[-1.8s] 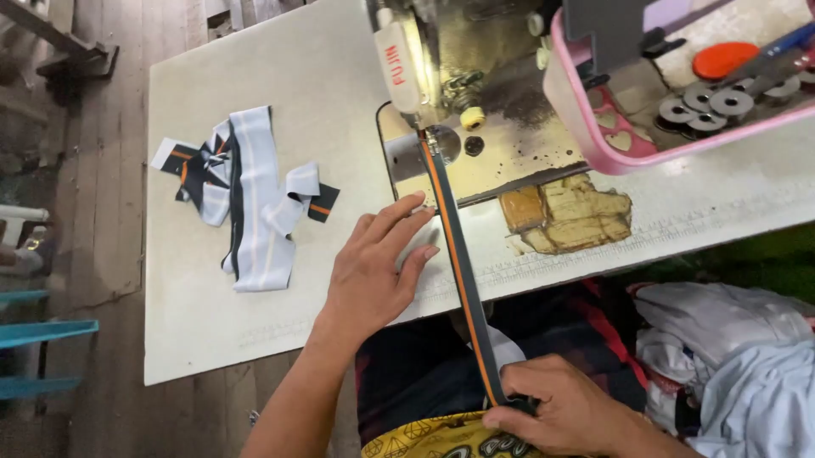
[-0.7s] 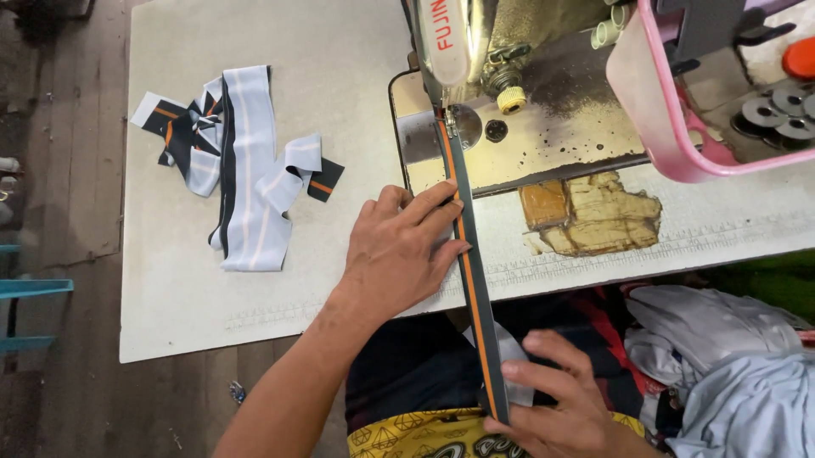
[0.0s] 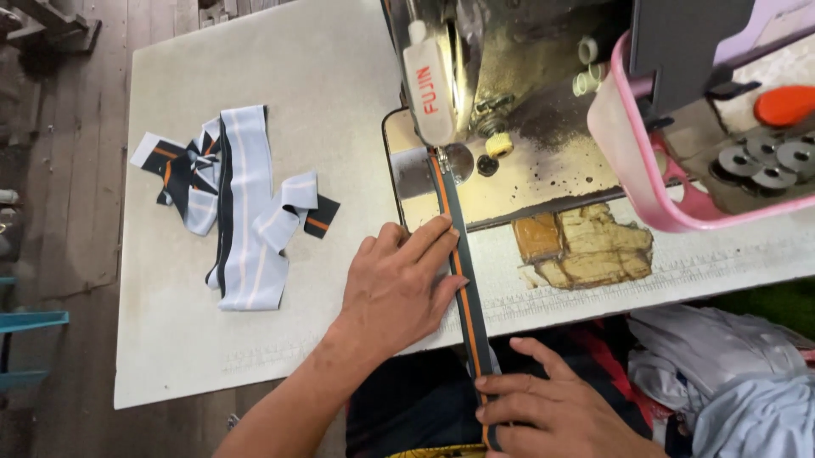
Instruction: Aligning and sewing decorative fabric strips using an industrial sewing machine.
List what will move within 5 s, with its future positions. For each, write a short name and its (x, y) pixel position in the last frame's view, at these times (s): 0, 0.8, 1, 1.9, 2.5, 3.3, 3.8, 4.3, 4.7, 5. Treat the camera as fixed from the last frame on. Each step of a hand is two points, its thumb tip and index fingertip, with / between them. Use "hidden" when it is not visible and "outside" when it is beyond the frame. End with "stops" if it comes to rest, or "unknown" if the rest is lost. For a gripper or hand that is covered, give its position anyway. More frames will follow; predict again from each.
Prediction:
black fabric strip with orange stripe: (463, 280) (452, 231) (453, 225) (467, 288) (465, 281) (463, 283) (458, 261) (459, 231) (474, 232) (475, 265)
left hand: (464, 280)/(455, 233) (447, 199)/(430, 176) (445, 187)/(428, 159) (439, 240)/(446, 207) (466, 269)/(451, 221) (464, 272)/(447, 222) (458, 246)/(444, 194) (455, 206)/(438, 162) (440, 187)/(437, 155) (440, 213)/(445, 186)
right hand: (497, 436)/(485, 418) (453, 352)/(468, 347) (451, 335)/(453, 320) (497, 457)/(511, 456) (491, 424)/(508, 426) (477, 434)/(493, 426) (465, 398)/(480, 392) (460, 352)/(476, 350) (508, 335)/(513, 332) (512, 389)/(516, 390)

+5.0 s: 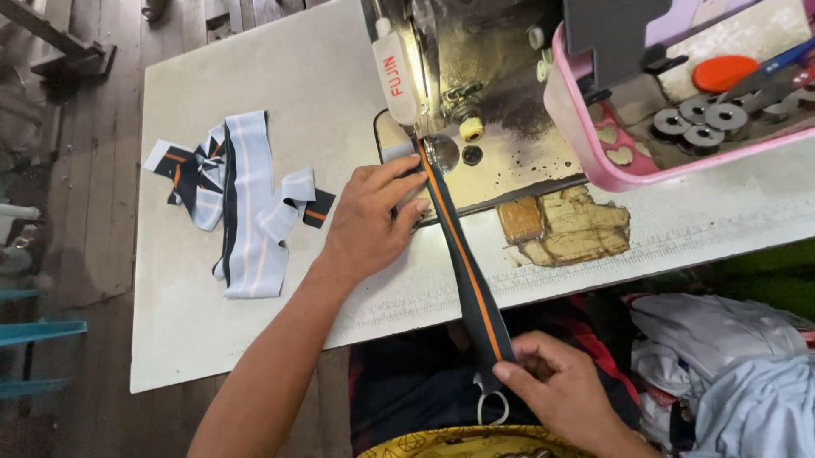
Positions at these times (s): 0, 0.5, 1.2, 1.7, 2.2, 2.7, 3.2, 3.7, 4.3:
black fabric strip with orange stripe: (458, 248) (455, 267) (454, 266) (452, 262) (445, 254) (440, 234) (444, 204) (448, 218) (451, 259)
left hand: (423, 200)/(427, 175) (447, 246)/(436, 208) (457, 268)/(439, 221) (461, 272)/(440, 228) (455, 272)/(437, 225) (445, 233)/(430, 183) (443, 188)/(428, 150) (407, 166)/(410, 135) (448, 255)/(436, 214)
right hand: (500, 366)/(503, 366) (478, 407)/(495, 409) (490, 419)/(494, 417) (484, 398)/(482, 391) (483, 402)/(485, 400) (460, 346)/(460, 344) (453, 297)/(452, 292) (483, 323)/(496, 315) (475, 395)/(486, 391)

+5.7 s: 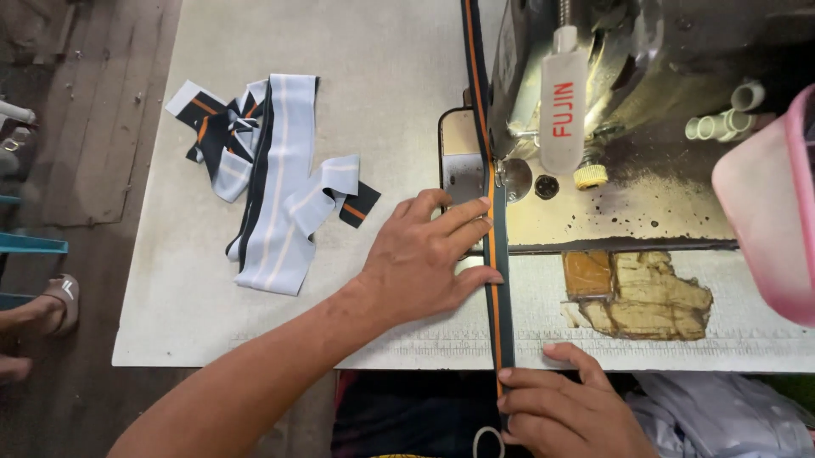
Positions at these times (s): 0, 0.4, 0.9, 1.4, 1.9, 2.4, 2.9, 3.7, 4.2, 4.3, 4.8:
black fabric strip with orange stripe: (497, 242) (499, 236) (502, 256) (502, 258) (505, 254) (507, 246) (510, 253) (508, 252) (505, 251) (504, 250) (505, 244)
left hand: (505, 279)/(490, 220) (503, 255)/(491, 199) (494, 281)/(492, 239) (502, 281)/(497, 238) (513, 283)/(499, 240) (501, 299)/(501, 265) (507, 386)/(514, 368) (495, 407)/(520, 376) (468, 330)/(495, 314) (469, 320)/(489, 300) (511, 301)/(502, 238)
right hand: (502, 435)/(510, 429) (494, 406)/(508, 398) (511, 412)/(504, 398) (489, 411)/(495, 410) (494, 400)/(498, 404) (515, 413)/(510, 404) (532, 436)/(516, 413) (514, 431)/(522, 421) (499, 432)/(521, 433) (514, 433)/(513, 427) (509, 423)/(501, 419)

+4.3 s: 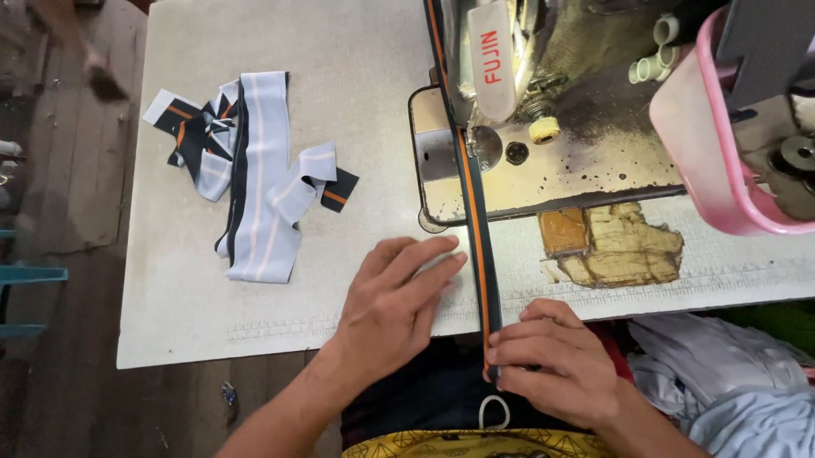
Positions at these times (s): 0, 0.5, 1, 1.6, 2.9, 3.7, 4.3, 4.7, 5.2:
black fabric strip with orange stripe: (474, 210) (473, 202) (487, 167) (495, 160) (500, 165) (468, 145) (467, 124) (458, 114) (464, 115)
left hand: (446, 279)/(463, 258) (488, 261)/(473, 201) (491, 265)/(473, 209) (487, 209)/(472, 158) (467, 217)/(479, 193) (464, 215)/(475, 197) (452, 173)/(469, 158) (474, 201)/(480, 189) (472, 201)/(470, 198)
right hand: (497, 379)/(496, 373) (492, 370)/(485, 368) (497, 365)/(489, 370) (480, 304)/(476, 304) (496, 294)/(503, 266) (489, 304)/(488, 254) (498, 259)/(484, 210) (494, 252)/(482, 203) (496, 249)/(486, 205)

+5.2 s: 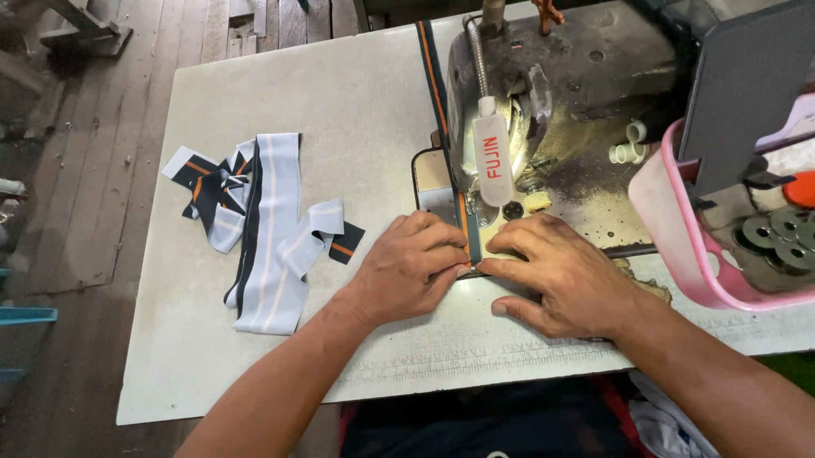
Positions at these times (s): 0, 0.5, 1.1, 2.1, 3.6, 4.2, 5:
black fabric strip with orange stripe: (460, 197) (460, 197) (457, 190) (466, 197) (442, 122) stops
black orange-striped fabric strip with pale backing: (306, 244) (306, 244) (306, 244) (306, 244) (306, 244) (306, 244) (403, 345)
left hand: (468, 265)/(466, 261) (463, 266)/(464, 263) (465, 267)/(469, 262) (467, 289)/(480, 260) (453, 279)/(471, 244) (404, 321)/(397, 304) (393, 379)/(397, 361)
right hand: (491, 309)/(481, 267) (494, 306)/(484, 266) (496, 307)/(482, 268) (503, 307)/(482, 267) (527, 420)/(503, 367) outside outside/(419, 386)

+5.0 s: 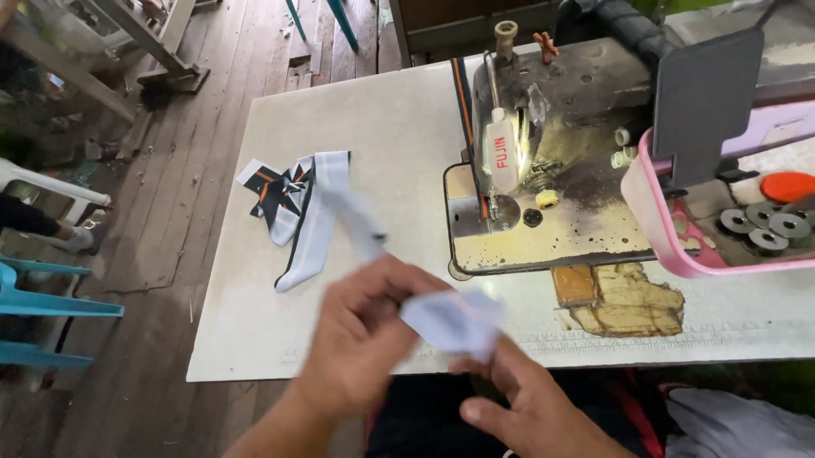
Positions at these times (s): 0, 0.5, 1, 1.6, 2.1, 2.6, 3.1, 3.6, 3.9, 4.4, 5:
black orange-striped fabric strip with pale backing: (433, 312) (399, 230) (424, 225) (479, 346) (524, 267) (502, 262) (494, 253) (484, 267) (478, 274) (492, 264) (491, 270)
left hand: (425, 304)/(429, 290) (372, 167)/(366, 134) (436, 217)/(453, 211) (474, 330)/(475, 324) (509, 258)/(505, 259) (478, 243)/(486, 245) (479, 230)/(488, 234) (479, 231)/(483, 234) (472, 237)/(479, 239) (480, 243)/(485, 251) (486, 244)/(489, 242)
right hand: (468, 408)/(445, 340) (466, 393)/(449, 380) outside (575, 427)/(587, 428) (604, 367)/(640, 369) (616, 393)/(614, 372) (590, 375)/(591, 333) (489, 354)/(512, 319) (534, 347)/(537, 350) (538, 374)/(542, 365) (527, 403)/(532, 398)

